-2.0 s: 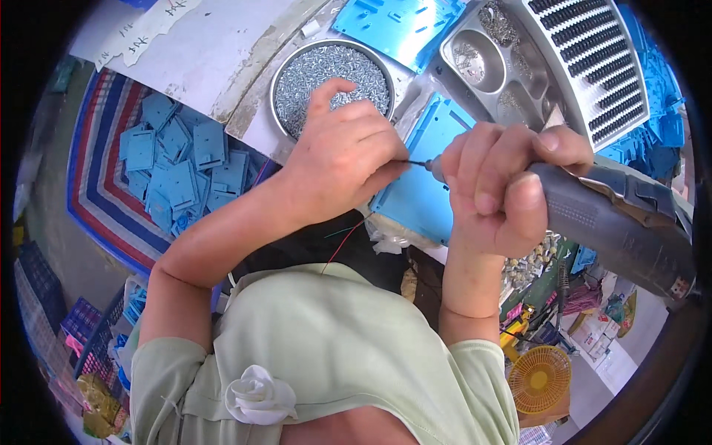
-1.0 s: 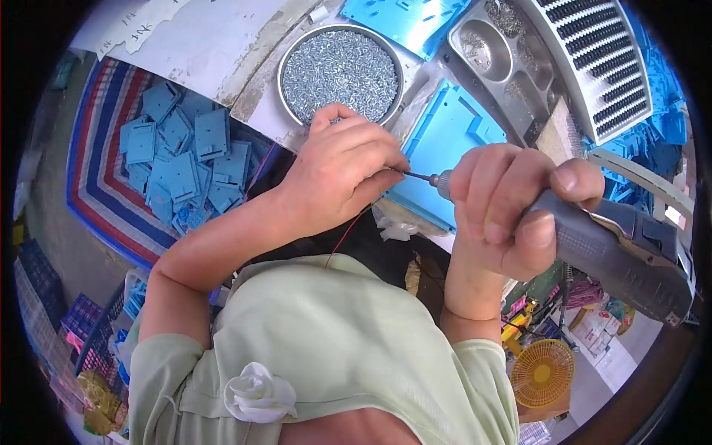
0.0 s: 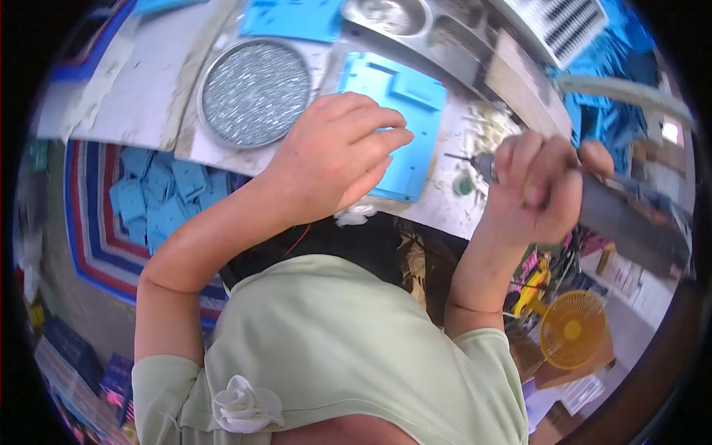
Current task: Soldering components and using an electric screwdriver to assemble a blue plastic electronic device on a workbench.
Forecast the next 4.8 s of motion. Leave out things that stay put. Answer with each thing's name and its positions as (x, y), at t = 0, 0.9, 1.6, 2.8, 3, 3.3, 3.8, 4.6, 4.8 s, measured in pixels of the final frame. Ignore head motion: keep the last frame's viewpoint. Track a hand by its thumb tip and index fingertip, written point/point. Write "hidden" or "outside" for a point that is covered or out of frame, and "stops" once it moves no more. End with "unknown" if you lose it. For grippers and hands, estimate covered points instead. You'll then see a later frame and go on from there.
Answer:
gray electric screwdriver: (601, 206) (569, 150) (620, 251) (633, 60) stops
closed blue plastic device: (387, 125) (411, 133) (403, 124) hidden hidden hidden hidden hidden hidden
open blue housing with circuit board: hidden hidden hidden outside (353, 94) (375, 144) (369, 130) (388, 125) (390, 125)
left hand: (374, 158)/(399, 135) (378, 161)/(404, 138) (336, 108)/(334, 73) (266, 54)/(263, 32) (336, 183)/(348, 169) (368, 219)/(375, 212) (366, 205)/(368, 194) (372, 195)/(371, 179) (394, 203)/(407, 178)
right hand: (540, 181)/(576, 138) (507, 107)/(523, 90) (590, 217)/(614, 179) (481, 107)/(450, 66) (426, 104)/(390, 73) (421, 174)/(440, 126) (415, 154)/(434, 135) (437, 130)/(440, 136) (431, 189)/(439, 187)

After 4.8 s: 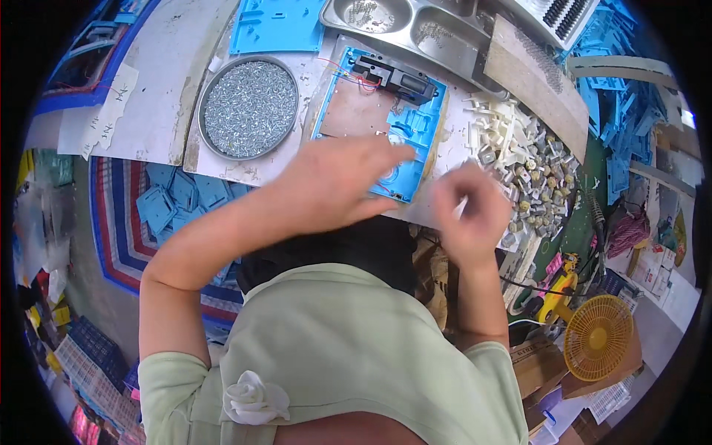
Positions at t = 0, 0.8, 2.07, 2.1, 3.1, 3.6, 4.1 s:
left hand: (387, 205)/(398, 177) (307, 230)/(304, 221) (316, 203)/(323, 187) (316, 204)/(324, 187) (311, 200)/(323, 184) (364, 97)/(371, 80) (460, 37)/(458, 14)
right hand: (424, 187)/(431, 184) (322, 193)/(326, 177) outside outside (449, 176)/(456, 162) (491, 129)/(494, 121) (517, 175)/(524, 159)

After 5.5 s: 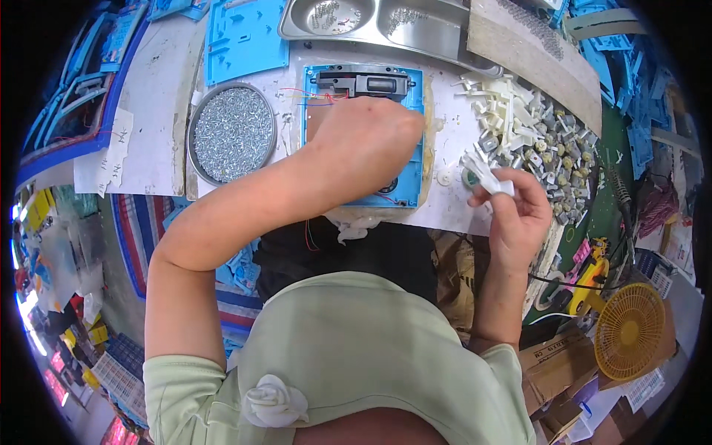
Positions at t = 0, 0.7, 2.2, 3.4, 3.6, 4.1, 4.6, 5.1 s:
white plastic lever: (487, 176) (402, 148) hidden (401, 152) stops
small silver motor: hidden hidden (477, 153) (548, 201) (534, 181) (480, 174) (432, 190) (417, 192)
left hand: (404, 143)/(398, 136) (367, 135)/(362, 131) (471, 171)/(453, 154) (526, 23)/(523, 21) (545, 22)/(542, 19) (416, 171)/(429, 164) (396, 210)/(400, 177) (399, 204)/(400, 182)
right hand: (491, 194)/(495, 169) (416, 164)/(419, 140) (472, 175)/(491, 143) (554, 210)/(550, 207) (529, 199)/(535, 179) (487, 183)/(478, 159) (432, 215)/(430, 165) (413, 209)/(427, 154)

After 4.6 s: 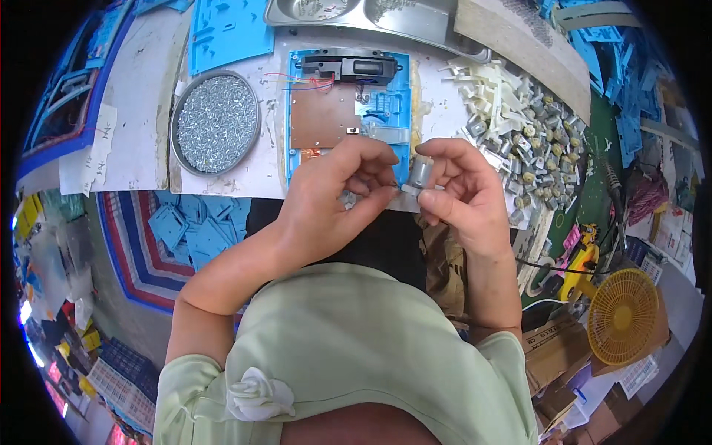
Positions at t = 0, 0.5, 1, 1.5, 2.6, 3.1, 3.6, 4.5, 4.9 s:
small silver motor: (421, 172) (407, 175) (398, 186) (395, 178) (396, 104) hidden hidden hidden hidden
left hand: (383, 195)/(387, 161) (386, 188)/(387, 165) (371, 191)/(371, 175) (369, 187)/(368, 174) (321, 116)/(318, 105) (296, 109)/(292, 91) (350, 155)/(355, 143) (336, 155)/(338, 141) (345, 102)/(349, 79)
right hand: (421, 198)/(418, 148) (401, 193)/(415, 136) (394, 195)/(404, 173) (407, 186)/(411, 170) (406, 111)/(409, 89) (374, 92)/(377, 81) (369, 107)/(359, 94) (390, 97)/(392, 90) (386, 92)/(393, 86)

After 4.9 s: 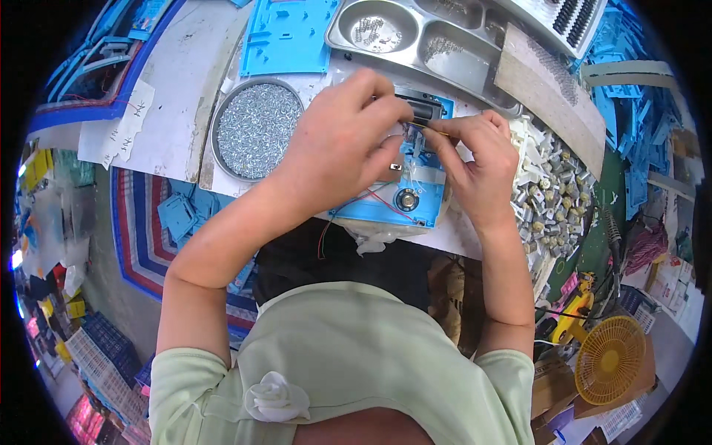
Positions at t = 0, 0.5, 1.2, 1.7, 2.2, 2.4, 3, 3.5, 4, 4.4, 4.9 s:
black soldering iron: (614, 253) (614, 253) (614, 253) (614, 253) (614, 253) (614, 253) (616, 284) (530, 205) (512, 200) stops
left hand: (392, 138)/(401, 118) (395, 132)/(402, 122) (362, 139)/(367, 129) (404, 144)/(416, 132) (417, 138)/(427, 126) (423, 140)/(432, 135) (419, 142)/(426, 137) (416, 141)/(425, 135) (418, 144)/(423, 138) (419, 143)/(419, 139) (417, 140)/(425, 138)
right hand: (428, 134)/(436, 131) (424, 141)/(431, 136) (435, 137)/(440, 135) (437, 136)/(442, 131) (463, 152)/(468, 144) (580, 237)/(590, 232) (619, 294)/(616, 293) (488, 223)/(505, 212) (469, 212)/(488, 202) stops

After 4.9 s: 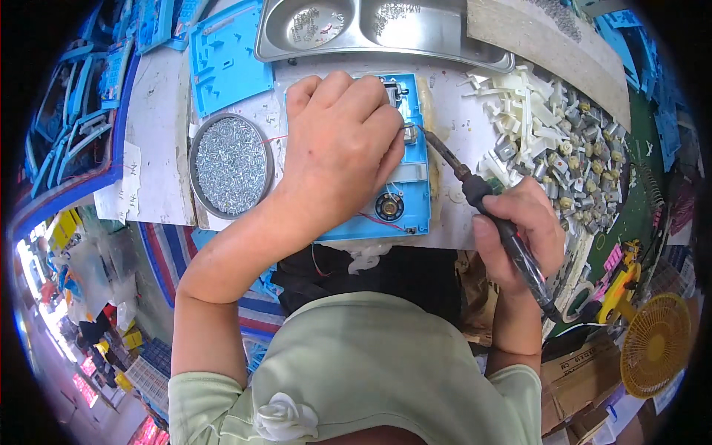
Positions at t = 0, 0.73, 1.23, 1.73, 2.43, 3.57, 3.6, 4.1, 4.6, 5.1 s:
black soldering iron: (493, 211) (509, 216) (494, 224) (496, 214) (505, 215) (530, 203) (531, 202) (449, 114) (387, 94) (391, 97)
left hand: (388, 133)/(393, 129) (385, 143)/(398, 136) (389, 145)/(399, 137) (389, 144)/(400, 136) (388, 145)/(399, 137) (307, 153)/(309, 135) (314, 154)/(317, 138) (372, 139)/(373, 129) (360, 132)/(357, 122) (364, 133)/(358, 124)
right hand: (469, 210)/(491, 196) (485, 213)/(510, 199) (469, 224)/(492, 210) (475, 220)/(495, 200) (490, 217)/(505, 197) (523, 210)/(537, 190) (523, 212)/(538, 192) (416, 154)/(444, 84) (377, 130)/(379, 65) (377, 127)/(380, 65)

